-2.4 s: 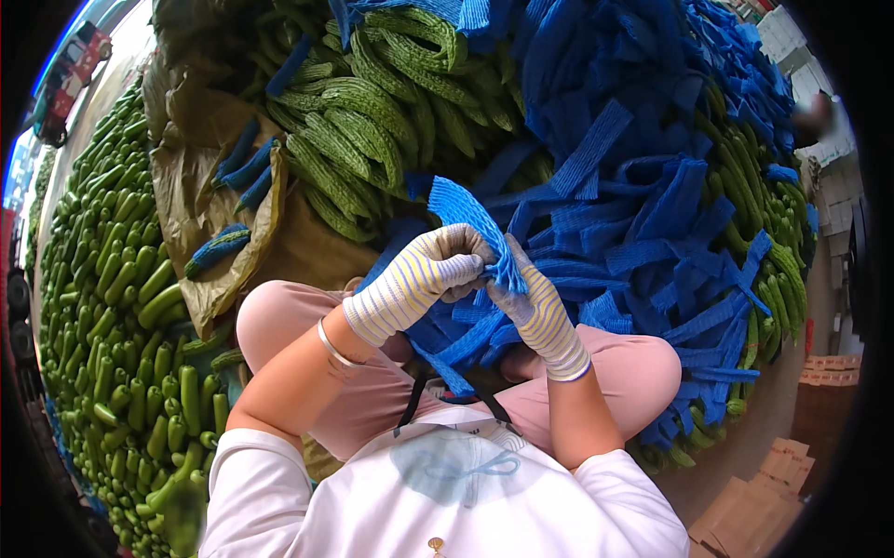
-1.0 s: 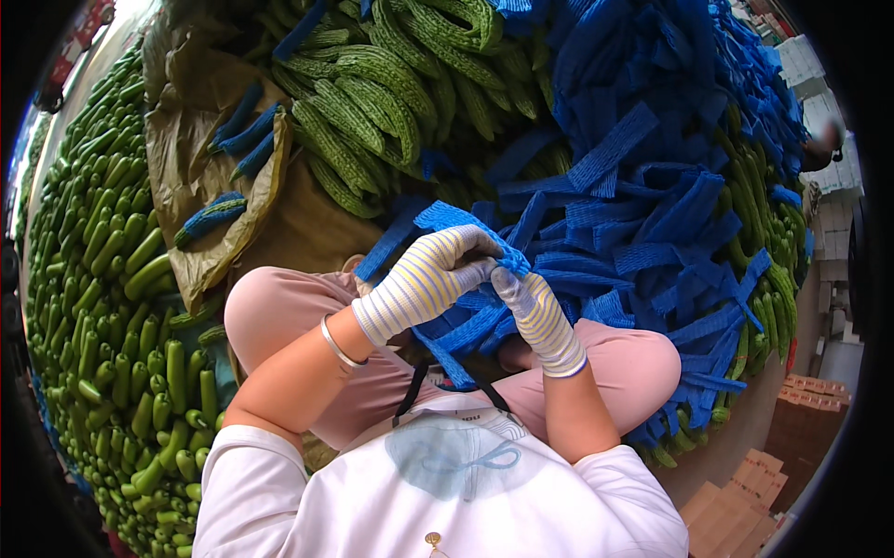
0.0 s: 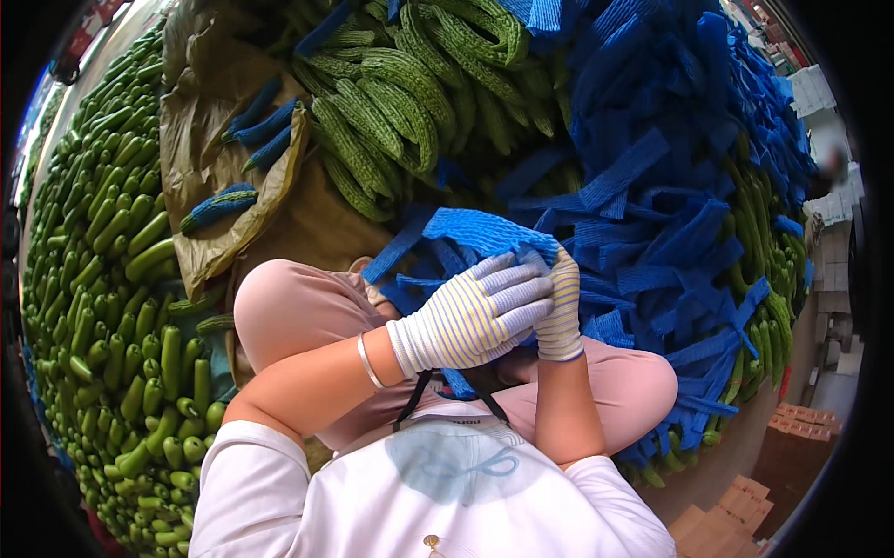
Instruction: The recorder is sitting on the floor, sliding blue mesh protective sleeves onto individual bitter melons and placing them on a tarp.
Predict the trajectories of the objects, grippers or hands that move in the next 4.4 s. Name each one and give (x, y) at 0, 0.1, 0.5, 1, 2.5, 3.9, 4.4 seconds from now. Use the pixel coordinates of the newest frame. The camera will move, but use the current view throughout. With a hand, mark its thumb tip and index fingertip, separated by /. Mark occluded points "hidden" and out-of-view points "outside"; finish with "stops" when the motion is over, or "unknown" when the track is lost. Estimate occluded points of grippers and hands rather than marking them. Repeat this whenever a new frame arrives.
blue foam mesh sleeve: (489, 233) (514, 231) (524, 216) (479, 227) (433, 260) (495, 238) (486, 206)
curved green bitter melon: (416, 74) (416, 74) (416, 74) (416, 74) (530, 85) (485, 238) (484, 205)
left hand: (522, 325)/(548, 296) (501, 288)/(509, 264) (479, 231)/(491, 214) (478, 251)/(491, 216) (485, 224)/(495, 186) (476, 271)/(473, 233) (448, 239)/(463, 200)
right hand: (522, 246)/(520, 247) (529, 246)/(527, 244) (505, 265)/(507, 256) (453, 301)/(458, 283) (507, 157)/(493, 139) (554, 240)/(544, 236) (572, 250)/(565, 242)

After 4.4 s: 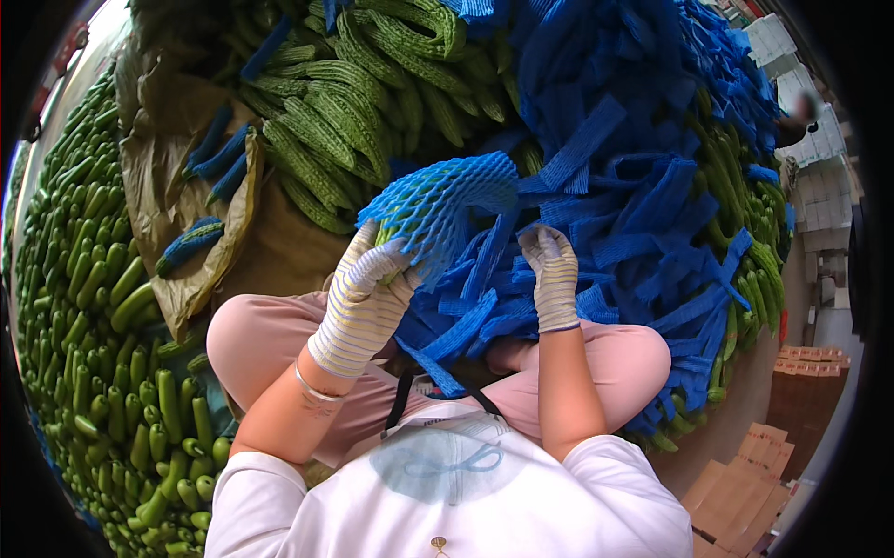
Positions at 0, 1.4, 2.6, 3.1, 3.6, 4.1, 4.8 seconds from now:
blue foam mesh sleeve: (440, 202) (207, 166) (224, 159) stops
curved green bitter melon: (436, 202) (206, 168) (224, 159) stops
blue foam mesh sleeve: hidden hidden hidden (423, 246) (443, 232) (459, 213) (447, 246)
left hand: (399, 245)/(412, 202) (200, 176)/(205, 176) (437, 228)/(441, 191) (420, 197)/(416, 171) (409, 173)/(411, 153) (447, 211)/(449, 195) (440, 217)/(457, 197)
right hand: (539, 231)/(531, 225) (452, 317)/(452, 291) (440, 247)/(447, 220) (433, 265)/(439, 238) (463, 216)/(455, 217) (449, 224)/(441, 186) (463, 233)/(440, 213)

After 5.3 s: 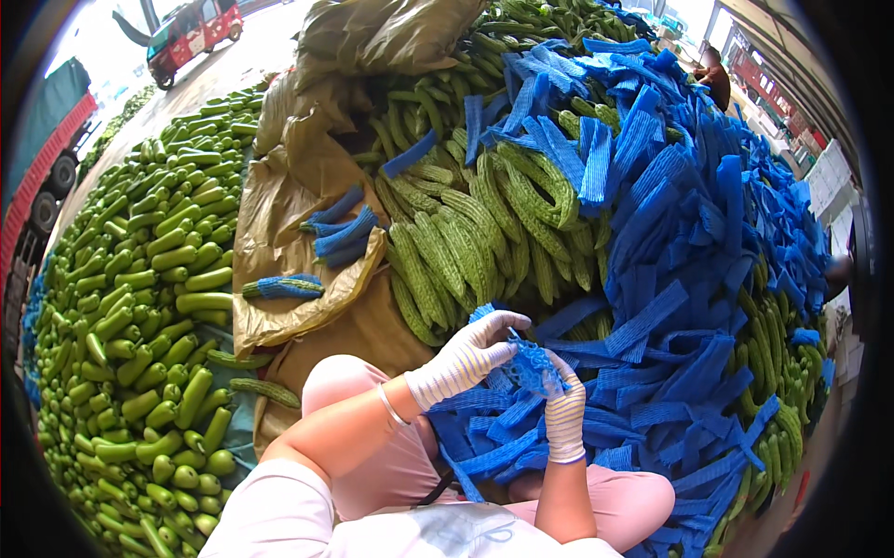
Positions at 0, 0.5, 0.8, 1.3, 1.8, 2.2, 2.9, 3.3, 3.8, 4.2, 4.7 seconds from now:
blue foam mesh sleeve: (522, 357) (544, 357) (531, 361) (510, 361) (477, 329) (432, 325) (436, 364) (455, 382) (453, 390) (493, 383) (507, 379)
curved green bitter melon with stem: hidden hidden hidden (476, 217) (476, 217) (476, 217) (487, 242) (531, 285) (538, 351) (523, 372) (520, 371)
left hand: (518, 353)/(527, 326) (526, 394)/(533, 381) (511, 344)/(521, 327) (513, 376)/(532, 356) (492, 349)/(509, 319) (468, 348)/(483, 303) (484, 333)/(474, 286) (513, 377)/(519, 323) (524, 383)/(538, 350) (510, 395)/(533, 375) (513, 379)/(521, 364)
right hand: (545, 372)/(545, 356) (550, 370)/(550, 364) (497, 392)/(498, 389) (477, 409)/(478, 394) (473, 401)/(467, 381) (429, 404)/(418, 389) (508, 257)/(498, 262) (545, 332)/(524, 318) (532, 379)/(524, 373) (559, 345)/(555, 347) (567, 349)/(562, 351)

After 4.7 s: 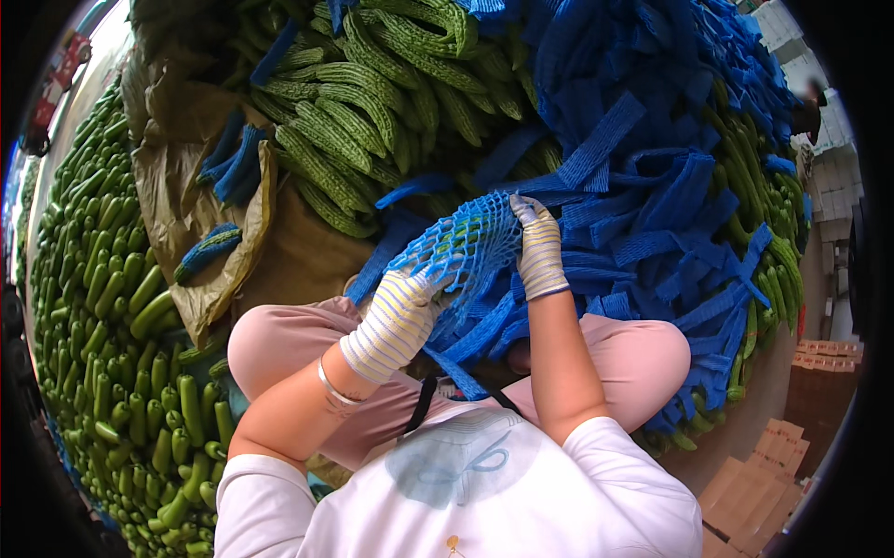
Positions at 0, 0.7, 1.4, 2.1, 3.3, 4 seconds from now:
blue foam mesh sleeve: (458, 247) (464, 293) (440, 204) (439, 190) (490, 260) (522, 219)
curved green bitter melon with stem: (461, 240) (480, 259) (448, 200) (462, 185) (508, 240) (517, 201)
left hand: (451, 258)/(458, 234) (470, 332)/(495, 308) (412, 231)/(418, 199) (369, 215)/(394, 194) (489, 323)/(519, 289) (444, 249)/(431, 207)
right hand: (515, 194)/(510, 198) (496, 208)/(496, 212) (544, 211)/(525, 209) (528, 226)/(523, 205) (541, 182)/(541, 186) (525, 229)/(522, 188)

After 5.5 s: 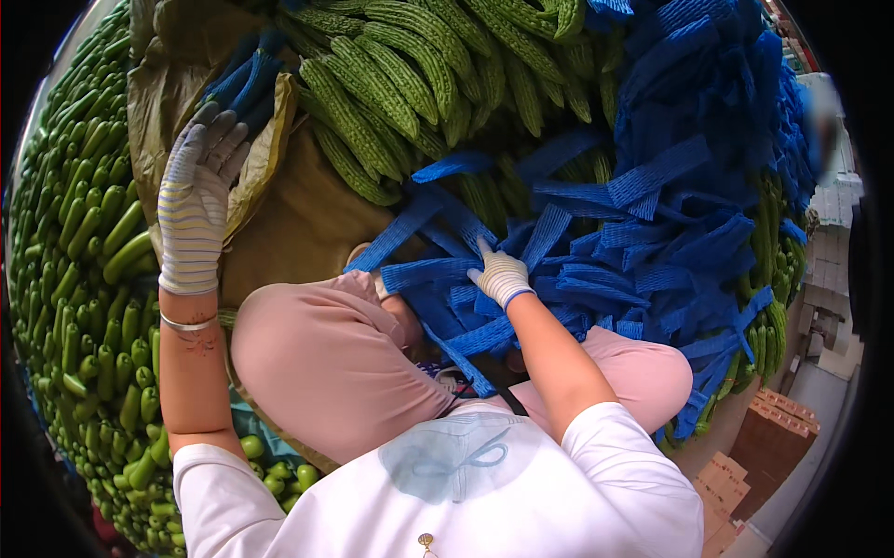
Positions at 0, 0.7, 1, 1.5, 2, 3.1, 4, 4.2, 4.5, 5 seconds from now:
blue foam mesh sleeve: (465, 226) (510, 169) (505, 219) (493, 229) (503, 217) (422, 231) (339, 209) (371, 237) (406, 248) (459, 245)
straight green bitter melon: hidden hidden hidden hidden hidden hidden (396, 61) (456, 74) (495, 153) (476, 243)
left hand: (194, 140)/(215, 115) (513, 298)/(525, 264) (535, 280)/(541, 269) (520, 263)/(529, 237) (467, 247)/(487, 232) (448, 260)/(453, 223) (392, 195)/(390, 155) (409, 229)/(407, 186) (486, 224)/(484, 182) (483, 297)/(498, 254)
right hand: (476, 273)/(484, 242) (537, 276)/(520, 295) (549, 301)/(559, 253) (537, 253)/(531, 238) (490, 277)/(488, 268) (434, 417)/(414, 401) (459, 95)/(433, 103) (496, 155)/(447, 135) (522, 217)/(478, 187) (537, 207)/(530, 205)

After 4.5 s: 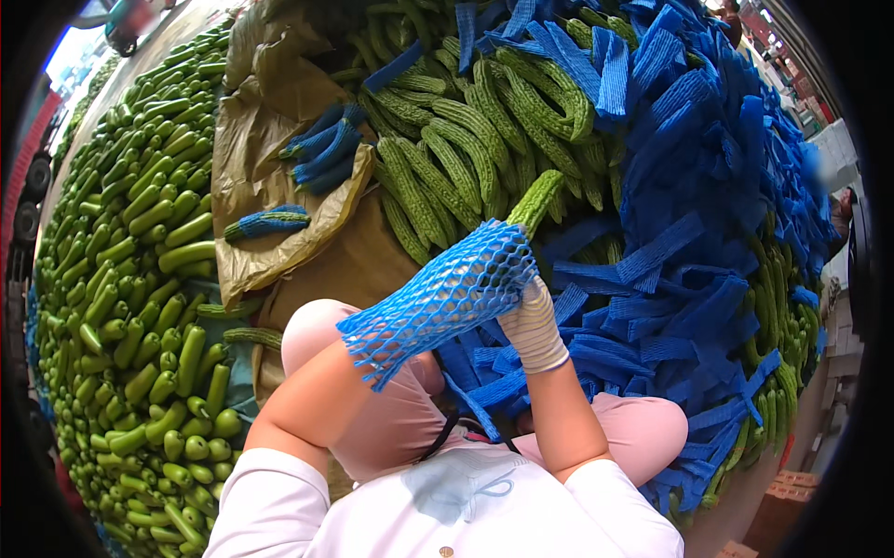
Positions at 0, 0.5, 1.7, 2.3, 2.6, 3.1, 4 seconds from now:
blue foam mesh sleeve: (444, 296) (489, 299) (284, 260) (271, 235) stops
straight green bitter melon: (520, 223) (499, 290) (289, 260) (273, 234) (266, 240) stops
blue foam mesh sleeve: (498, 239) (498, 239) (498, 239) (500, 230) (456, 235) (519, 294) (524, 278)
left hand: (509, 280)/(511, 249) (498, 318)/(513, 290) (246, 247)/(262, 244) (251, 222)/(257, 221) (327, 185)/(339, 174) (523, 279)/(528, 267) (502, 288)/(511, 267)
right hand: (532, 264)/(504, 245) (550, 270)/(546, 270) (515, 322)/(517, 308) (478, 277)/(495, 249) (465, 271)/(466, 269) (520, 319)/(515, 289) (547, 291)/(542, 280)

